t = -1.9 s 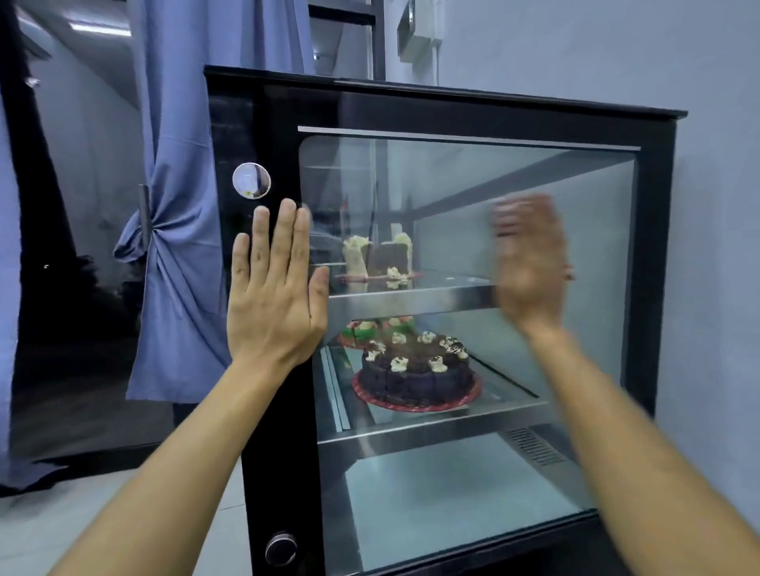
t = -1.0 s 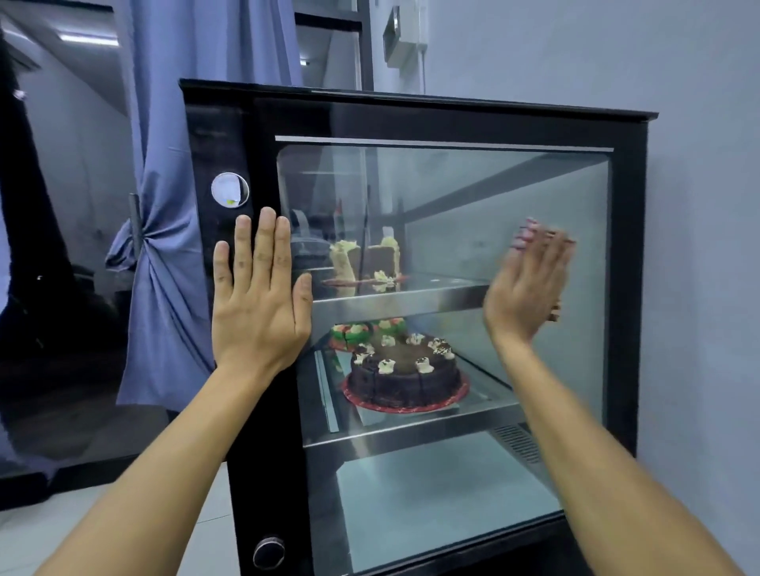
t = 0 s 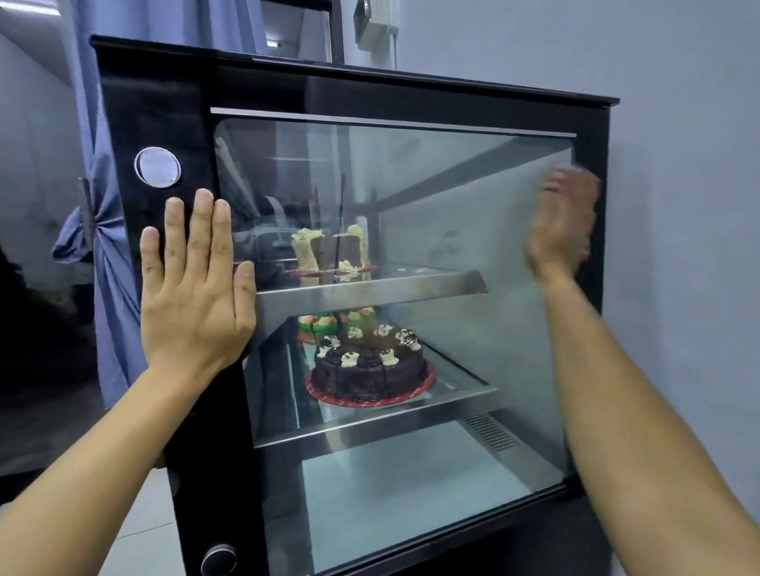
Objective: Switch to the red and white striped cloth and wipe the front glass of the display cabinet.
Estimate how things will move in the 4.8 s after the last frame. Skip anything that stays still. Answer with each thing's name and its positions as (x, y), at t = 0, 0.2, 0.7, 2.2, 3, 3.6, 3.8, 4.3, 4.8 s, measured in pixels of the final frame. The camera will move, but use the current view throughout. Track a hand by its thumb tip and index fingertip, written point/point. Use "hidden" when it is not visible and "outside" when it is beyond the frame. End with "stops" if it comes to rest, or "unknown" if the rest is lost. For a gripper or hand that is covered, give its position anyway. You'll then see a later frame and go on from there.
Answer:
red and white striped cloth: (565, 192) (589, 260) (561, 293) (218, 502) (429, 257) (472, 347) (294, 318) (378, 316) (454, 301)
left hand: (236, 265)/(206, 203) (241, 263)/(208, 203) (239, 264)/(207, 204) (204, 231)/(240, 179) (225, 307)/(202, 248) (233, 336)/(201, 283) (228, 335)/(198, 283) (262, 326)/(235, 268) (281, 317)/(259, 263)
right hand: (552, 190)/(549, 173) (585, 265)/(602, 260) (549, 295)/(565, 277) (223, 536)/(169, 520) (414, 268)/(442, 236) (454, 348)/(485, 333) (269, 348)/(271, 296) (355, 332)/(373, 287) (439, 309)/(466, 279)

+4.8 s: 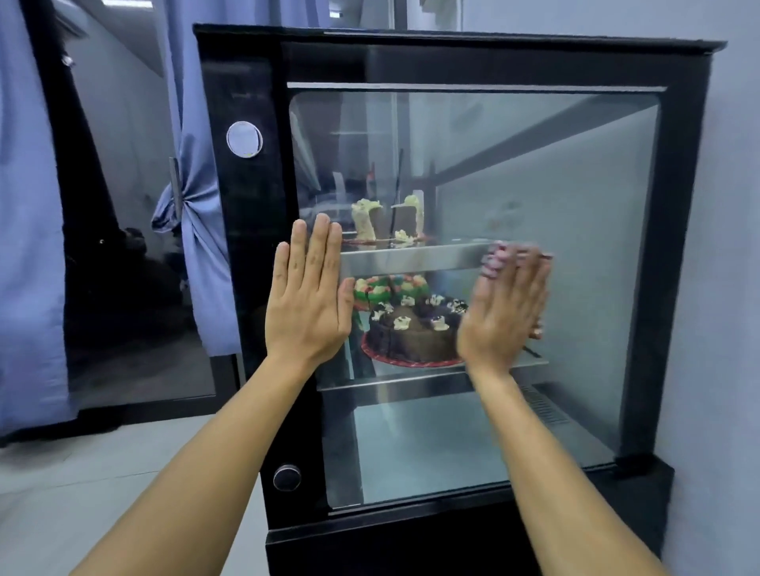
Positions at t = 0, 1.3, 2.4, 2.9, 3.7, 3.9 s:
red and white striped cloth: (508, 268) (412, 301) (308, 339) (293, 368) (362, 355) (524, 312)
left hand: (342, 276)/(325, 225) (339, 278)/(326, 228) (293, 240)/(327, 207) (292, 239)/(326, 206) (301, 328)/(288, 281) (303, 346)/(289, 299)
right hand: (492, 275)/(522, 247) (390, 319)/(398, 277) (290, 374)/(279, 330) (274, 407)/(254, 368) (345, 385)/(324, 350) (505, 311)/(539, 297)

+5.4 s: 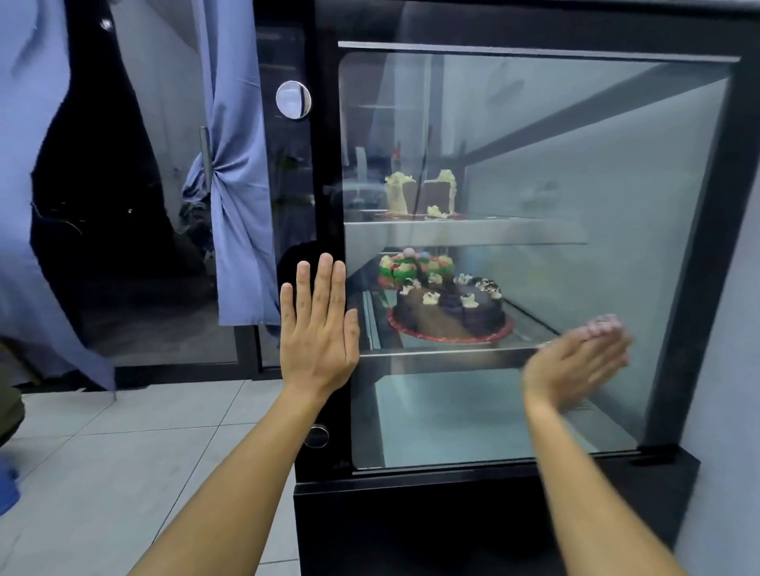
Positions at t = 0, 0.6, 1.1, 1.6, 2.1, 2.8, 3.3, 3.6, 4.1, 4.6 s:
red and white striped cloth: (596, 333) (591, 341) (633, 339) (695, 315) (695, 300) (609, 324) (479, 315) (349, 396) (328, 427) (312, 421)
left hand: (344, 309)/(329, 263) (370, 301)/(350, 250) (400, 285)/(384, 237) (401, 283)/(383, 237) (399, 283)/(382, 238) (357, 283)/(382, 243) (334, 263)/(360, 224) stops
right hand: (582, 333)/(612, 326) (584, 342)/(609, 337) (620, 335)/(650, 339) (694, 308)/(720, 313) (700, 298)/(706, 286) (608, 322)/(642, 327) (465, 320)/(502, 300) (338, 419)/(322, 383) (321, 453)/(301, 418) (298, 452)/(283, 414)

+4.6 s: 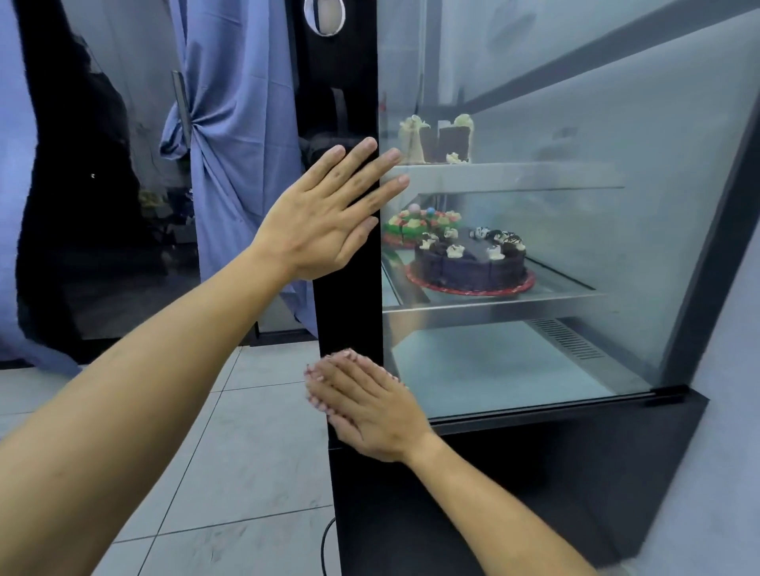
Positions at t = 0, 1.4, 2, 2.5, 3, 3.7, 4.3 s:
red and white striped cloth: (344, 378) (554, 305) (588, 330) (631, 310) (620, 329) (624, 177) (620, 262)
left hand: (370, 210)/(396, 165) (384, 290)/(371, 246) (385, 292)/(372, 247) (485, 271)/(484, 222) stops
right hand: (332, 408)/(315, 373) (544, 309)/(571, 287) (577, 330)/(605, 324) (621, 307)/(652, 303) (605, 337)/(645, 326) (616, 190)/(637, 153) (607, 270)/(646, 253)

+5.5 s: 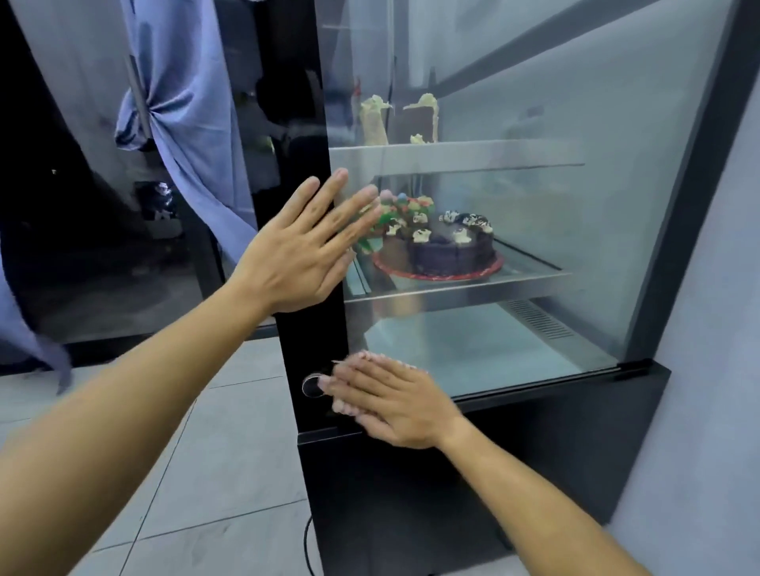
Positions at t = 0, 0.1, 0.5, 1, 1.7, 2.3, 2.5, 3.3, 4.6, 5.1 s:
red and white striped cloth: (366, 380) (409, 349) (361, 387) (320, 409) (420, 339) (479, 323) (473, 358) (420, 374) (467, 327) (510, 309)
left hand: (347, 242)/(371, 193) (350, 244)/(372, 195) (347, 244)/(369, 195) (349, 245)/(371, 196) (350, 245)/(370, 195) (346, 261)/(356, 211) (349, 280)/(351, 232) (348, 281)/(351, 232) (413, 317)/(429, 273) (433, 317)/(448, 276)
right hand: (360, 403)/(338, 372) (399, 370)/(382, 338) (361, 411)/(336, 381) (316, 440)/(286, 408) (411, 365)/(388, 335) (463, 332)/(489, 300) (462, 360)/(505, 358) (429, 379)/(467, 381) (453, 344)/(453, 306) (493, 323)/(508, 283)

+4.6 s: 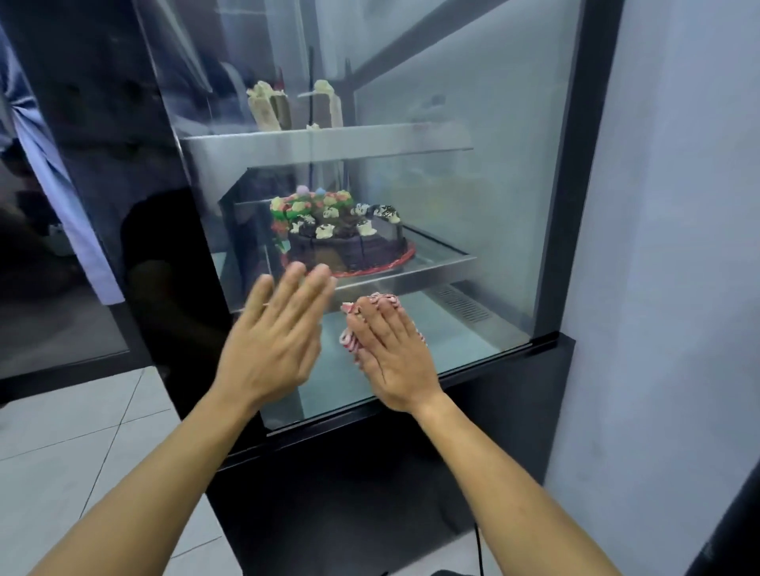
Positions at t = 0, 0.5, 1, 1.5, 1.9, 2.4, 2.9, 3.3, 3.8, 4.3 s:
red and white striped cloth: (373, 323) (415, 300) (410, 247) (476, 328) (550, 317) (422, 354) (412, 288) (355, 372) (352, 347) (301, 368)
left hand: (313, 319)/(322, 271) (336, 317)/(345, 273) (339, 316)/(346, 272) (339, 316)/(346, 273) (339, 317)/(346, 273) (336, 317)/(345, 273) (335, 316)/(345, 272) (252, 312)/(270, 265) (247, 309)/(260, 260) (217, 301)/(211, 247)
right hand: (362, 342)/(355, 303) (401, 316)/(410, 274) (398, 269)/(402, 227) (463, 333)/(491, 331) (575, 306)/(553, 304) (431, 343)/(453, 349) (395, 309)/(420, 274) (351, 374)/(392, 362) (346, 345)/(395, 330) (287, 392)/(293, 343)

